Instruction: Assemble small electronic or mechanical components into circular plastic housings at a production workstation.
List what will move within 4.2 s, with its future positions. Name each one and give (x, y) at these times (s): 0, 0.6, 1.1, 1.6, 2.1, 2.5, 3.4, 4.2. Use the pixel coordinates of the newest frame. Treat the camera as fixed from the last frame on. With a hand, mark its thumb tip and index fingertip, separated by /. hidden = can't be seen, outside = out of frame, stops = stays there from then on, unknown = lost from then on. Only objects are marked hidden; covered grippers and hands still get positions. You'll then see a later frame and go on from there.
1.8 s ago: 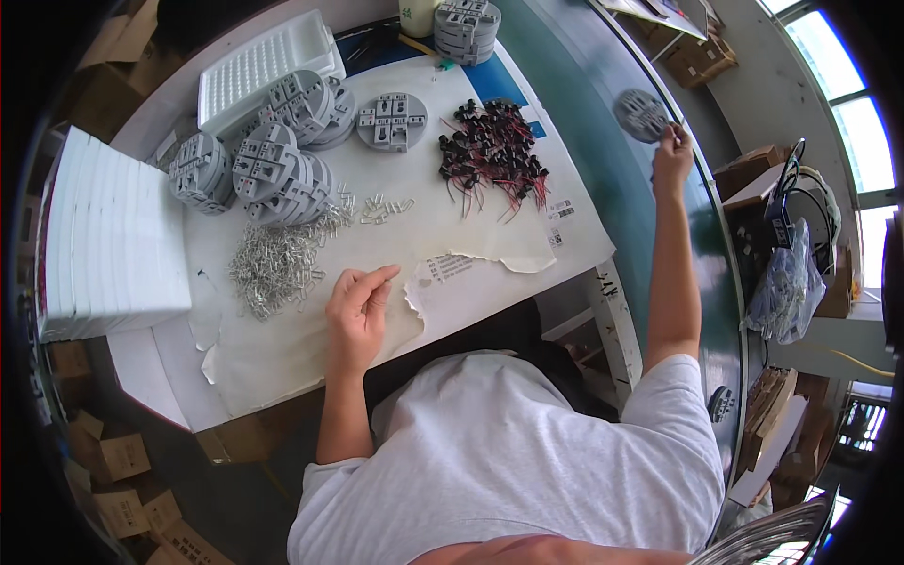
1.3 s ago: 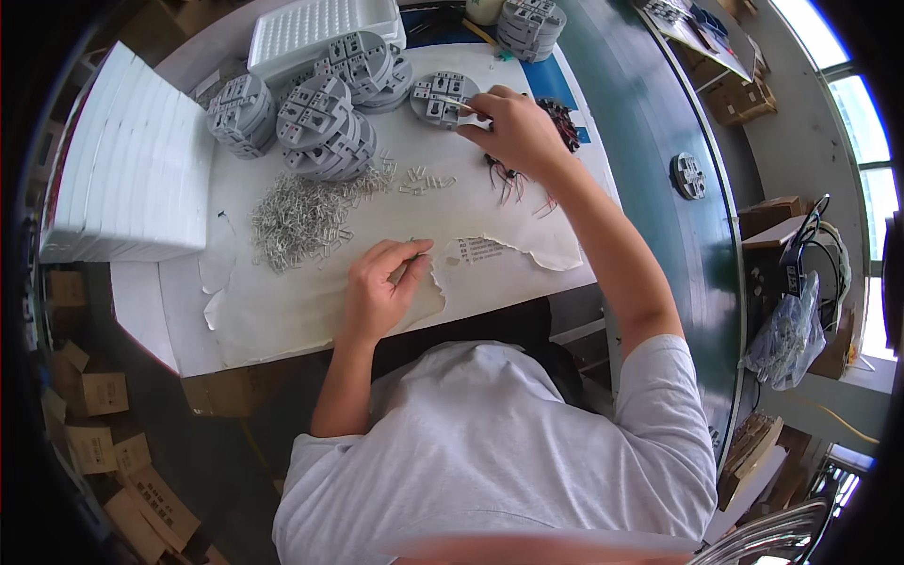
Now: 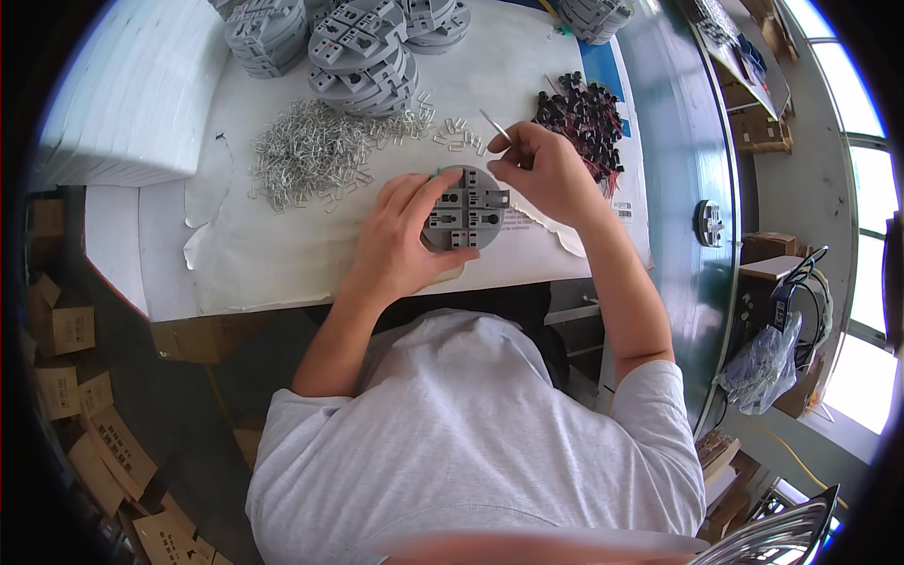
small flat screwdriver: (504, 136) (480, 138) (563, 142) (594, 159) (567, 146) (553, 189) (503, 218) (489, 260)
small green plastic tool: (432, 178) (436, 176) (444, 187) (459, 183) (474, 180) stops
black component with red wires: hidden hidden hidden hidden (563, 153) (511, 202) (491, 220) (492, 220)
left hand: (465, 254)/(455, 175) (470, 257)/(458, 178) (463, 204)/(453, 174) (461, 185)/(460, 181) (494, 186)/(491, 159) (496, 223)/(495, 201) (460, 228)/(458, 224) (468, 256)/(463, 178)
right hand: (496, 167)/(503, 151) (472, 167)/(488, 144) (528, 154)/(528, 167) (573, 166)/(572, 165) (562, 159)/(565, 144) (506, 217)/(506, 199) (512, 228)/(508, 213) (504, 248)/(495, 227)

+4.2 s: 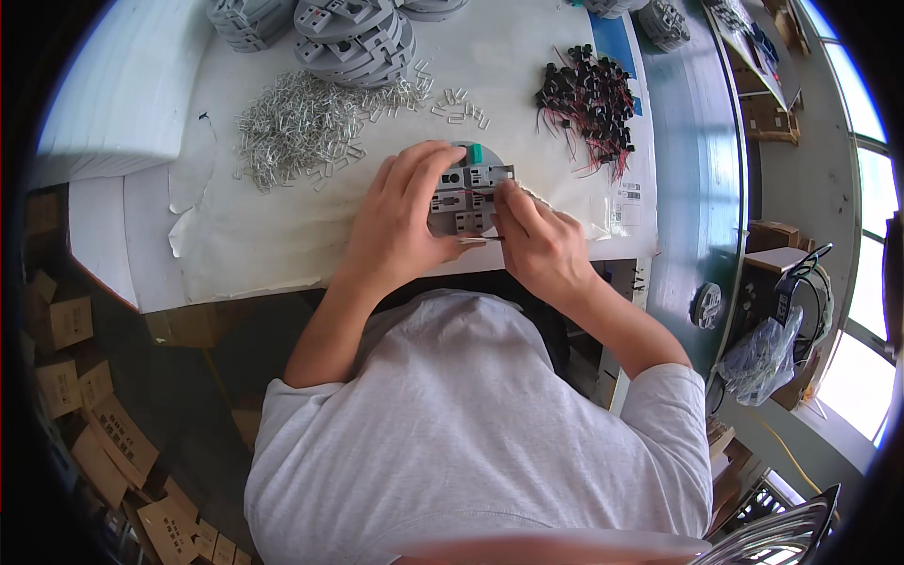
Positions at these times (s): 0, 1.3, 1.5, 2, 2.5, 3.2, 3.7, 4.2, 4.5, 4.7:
round gray plastic housing: (469, 194) (467, 189) (467, 190) (472, 189) (472, 189) (477, 214) (480, 200) stops
small flat screwdriver: (489, 239) (506, 200) (493, 207) (598, 175) (567, 176) (510, 172) (485, 212) (482, 210) stops
left hand: (466, 235)/(462, 153) (481, 235)/(483, 143) (484, 233)/(484, 144) (475, 194)/(485, 142) (483, 209)/(488, 137) (471, 261)/(456, 181) (480, 256)/(452, 153) (487, 257)/(449, 156) stops
right hand: (504, 226)/(495, 204) (509, 199)/(501, 190) (508, 201)/(498, 191) (581, 145)/(542, 178) (555, 155)/(522, 191) (518, 164)/(534, 193) (491, 213)/(522, 231) stops

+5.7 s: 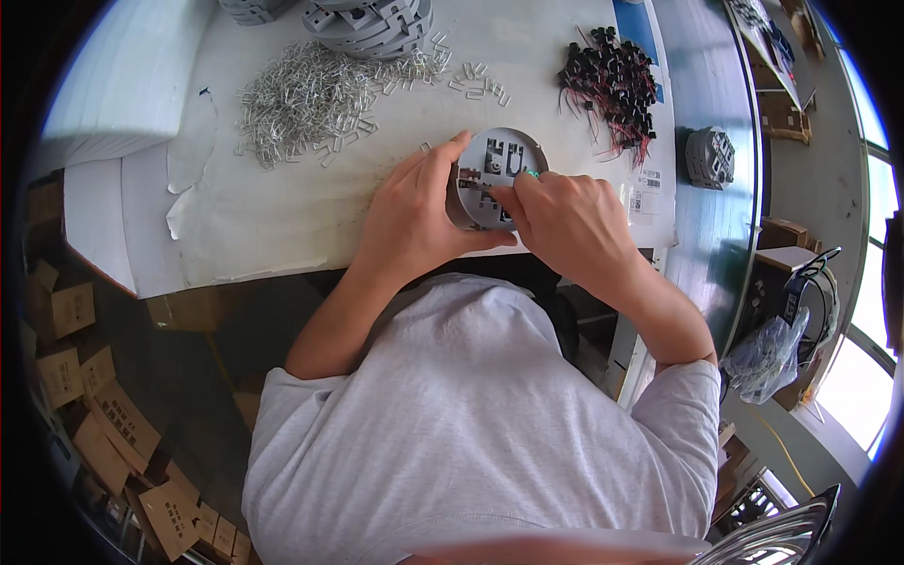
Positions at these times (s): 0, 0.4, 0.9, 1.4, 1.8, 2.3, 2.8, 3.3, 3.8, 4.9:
round gray plastic housing: (499, 178) (502, 178) (502, 180) (500, 182) (510, 184) (734, 129) (757, 213) stops
stack of round gray housings: (708, 157) (708, 157) (708, 157) (708, 157) (708, 157) (708, 157) (751, 262) (667, 38) outside outside
round gray plastic housing: hidden hidden hidden hidden hidden (695, 214) (698, 236) (643, 23) outside (461, 196)
small flat screwdriver: (489, 188) (490, 189) (484, 186) (484, 187) (493, 215) (753, 122) (713, 81) (653, 34) outside (620, 113)
small green plastic tool: hidden hidden hidden hidden hidden hidden hidden hidden (416, 202) (441, 151)
left hand: (509, 239)/(465, 135) (507, 239)/(464, 136) (508, 234)/(466, 135) (509, 236)/(468, 140) (468, 236)/(451, 140) (465, 172)/(477, 163) (481, 187)/(492, 177) (490, 189)/(500, 179) (430, 211)/(429, 191) (456, 232)/(464, 153)
right hand: (501, 196)/(541, 213) (500, 196)/(538, 212) (494, 195)/(539, 211) (491, 200)/(540, 215) (481, 253)/(500, 203) (738, 125)/(749, 122) (671, 265)/(713, 227) (628, 63)/(668, 36) (557, 6)/outside (604, 128)/(600, 115)

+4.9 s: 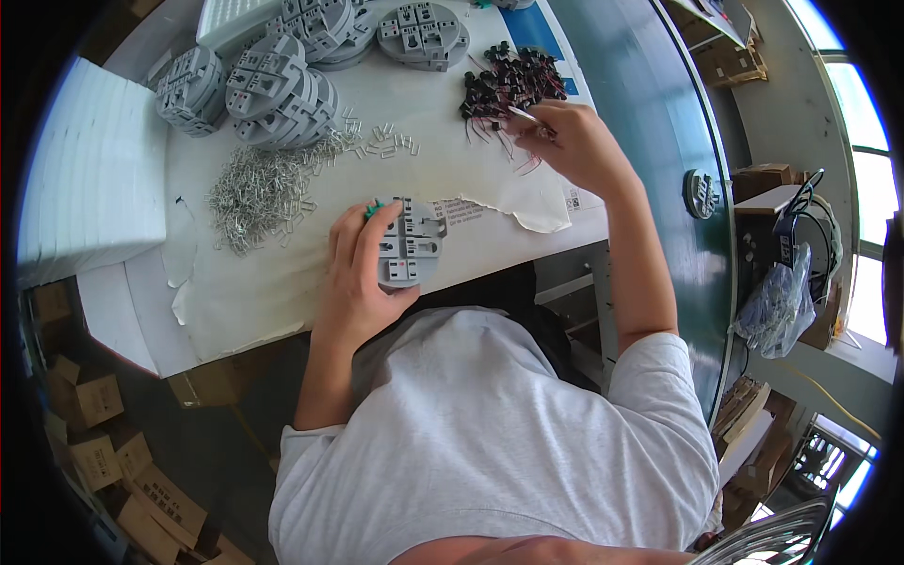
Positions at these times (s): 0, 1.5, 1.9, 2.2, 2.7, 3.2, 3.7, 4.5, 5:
round gray plastic housing: (404, 243) (426, 214) (430, 214) stops
small flat screwdriver: (534, 120) (507, 217) (468, 236) (466, 252) (470, 268) (422, 130) (472, 131) (469, 146) (479, 139)
small green plastic tool: (374, 209) hidden (406, 182) (402, 186) (404, 185) (399, 185) (396, 189) (397, 186) (410, 194)
left hand: (410, 274)/(389, 207) (444, 231)/(437, 219) (440, 242)/(424, 187) (442, 254)/(419, 191) (447, 250)/(421, 188) (445, 251)/(416, 188) (441, 259)/(414, 190) (442, 259)/(414, 188) (425, 202)/(408, 178)
right hand: (522, 140)/(516, 129) (463, 223)/(462, 206) (479, 229)/(469, 217) (478, 233)/(472, 223) (478, 251)/(475, 239) (429, 147)/(422, 133) (446, 161)/(453, 158) (445, 181)/(463, 180) (458, 158)/(458, 167)

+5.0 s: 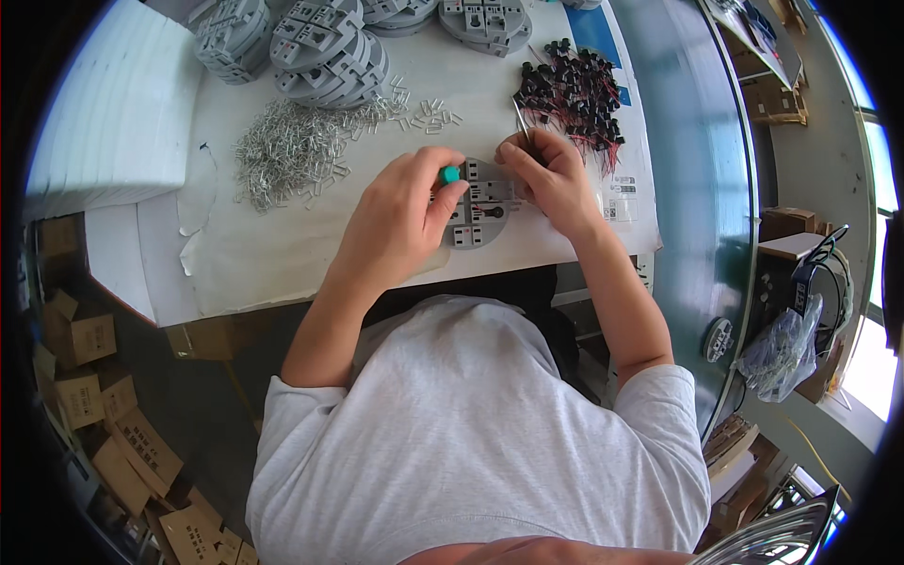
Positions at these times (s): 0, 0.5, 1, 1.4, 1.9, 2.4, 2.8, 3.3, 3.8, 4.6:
small flat screwdriver: (525, 131) (517, 133) (579, 154) (481, 209) stops
left hand: (464, 186)/(450, 158) (481, 186)/(475, 149) (485, 258)/(480, 188) (468, 249)/(431, 160) (474, 253)/(432, 159) (478, 253)/(432, 161) (479, 256)/(436, 167) stops
right hand: (501, 147)/(499, 156) (506, 147)/(495, 157) (583, 135)/(542, 146) (490, 212)/(517, 213) (483, 215)/(514, 219) stops

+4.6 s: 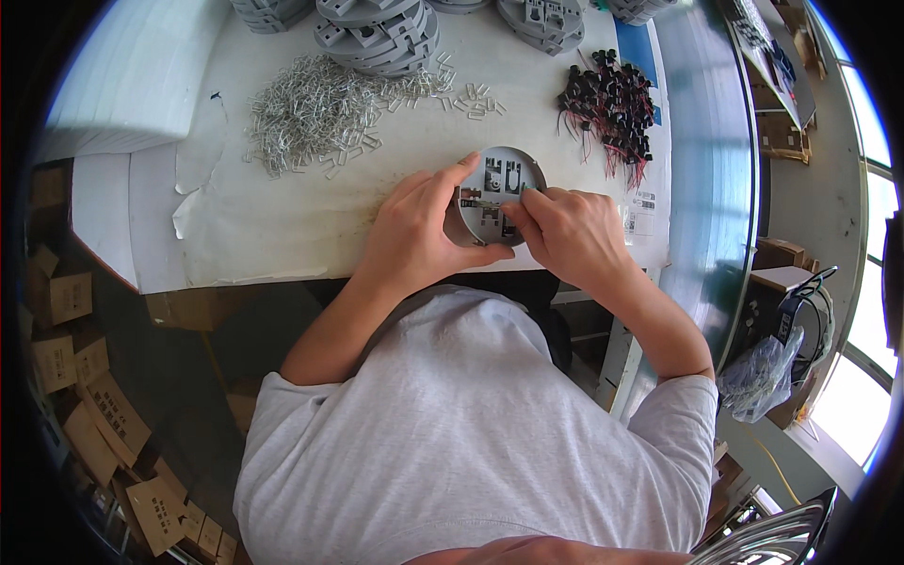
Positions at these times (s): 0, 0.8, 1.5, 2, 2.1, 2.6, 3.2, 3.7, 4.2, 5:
round gray plastic housing: (501, 196) (500, 196) (500, 196) (499, 201) (503, 194) (714, 165) (749, 223) stops
round gray plastic housing: (541, 16) (541, 16) (541, 16) (541, 16) (541, 16) (541, 16) (531, 9) (480, 205) (495, 203) (496, 204)
small flat screwdriver: (501, 205) (493, 207) (486, 207) (505, 227) (583, 208) (745, 178) (563, 24) (563, 85) (618, 88) (587, 197)
small green plastic tool: hidden hidden hidden hidden hidden (443, 170) (404, 162) hidden hidden (496, 198)
black component with red wires: hidden hidden hidden hidden hidden hidden hidden hidden (584, 101) (530, 193)
left hand: (502, 251)/(475, 157) (507, 251)/(477, 158) (507, 253)/(473, 160) (455, 229)/(453, 165) (438, 206)/(445, 173) (446, 172)/(460, 163) (438, 187)/(416, 137) (475, 254)/(486, 161) (499, 242)/(501, 164) (516, 199)/(513, 183)
right hand: (510, 207)/(541, 220) (503, 214)/(537, 225) (503, 218)/(541, 229) (497, 249)/(517, 218) (477, 251)/(493, 210) (729, 175)/(735, 175) (560, 44)/(561, 35) (567, 108)/(567, 95) (578, 102)/(577, 86) (528, 198)/(528, 177)

